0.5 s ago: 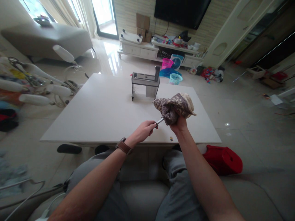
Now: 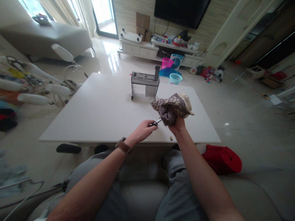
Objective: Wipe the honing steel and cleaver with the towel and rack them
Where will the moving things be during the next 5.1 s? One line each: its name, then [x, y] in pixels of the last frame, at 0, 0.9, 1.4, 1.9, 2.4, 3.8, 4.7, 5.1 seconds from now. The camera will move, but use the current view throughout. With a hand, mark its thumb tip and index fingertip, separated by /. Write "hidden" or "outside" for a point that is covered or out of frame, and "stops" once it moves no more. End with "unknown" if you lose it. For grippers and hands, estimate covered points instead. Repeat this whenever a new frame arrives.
honing steel with black handle: [161, 120] [164, 119] [161, 112] [168, 118] [160, 113] [160, 112] [162, 118] [159, 112]
brown and cream patterned towel: [173, 107] [181, 106] [160, 111] [185, 104] [160, 110] [160, 110] [181, 106] [158, 111]
left hand: [158, 127]/[158, 130] [155, 130]/[153, 133] [157, 127]/[155, 127] [160, 130]/[155, 133] [157, 130]/[149, 130] [155, 125]/[154, 128] [151, 126]/[150, 128] [150, 124]/[151, 126]
right hand: [171, 107]/[171, 106] [179, 104]/[179, 103] [159, 110]/[162, 106] [182, 103]/[181, 101] [159, 112]/[161, 108] [159, 111]/[162, 106] [178, 104]/[178, 103] [158, 111]/[160, 107]

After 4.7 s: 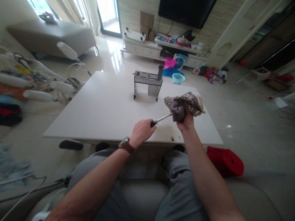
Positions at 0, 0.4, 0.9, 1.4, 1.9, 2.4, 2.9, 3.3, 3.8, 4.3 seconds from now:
honing steel with black handle: [165, 117] [162, 111] [158, 105] [141, 97] [132, 88] [155, 99] [158, 100] [182, 98] [167, 101] [150, 105]
brown and cream patterned towel: [184, 106] [161, 110] [179, 106] [167, 109] [145, 117] [151, 123] [152, 125] [150, 124] [143, 109] [139, 102]
left hand: [153, 125]/[153, 128] [153, 124]/[153, 126] [156, 121]/[152, 126] [156, 113]/[150, 113] [146, 112]/[141, 109] [153, 119]/[151, 116] [153, 118]/[152, 115] [152, 121]/[143, 115] [142, 110]/[140, 106] [140, 109]/[138, 103]
right hand: [181, 104]/[182, 103] [161, 110]/[163, 106] [175, 106]/[177, 103] unknown

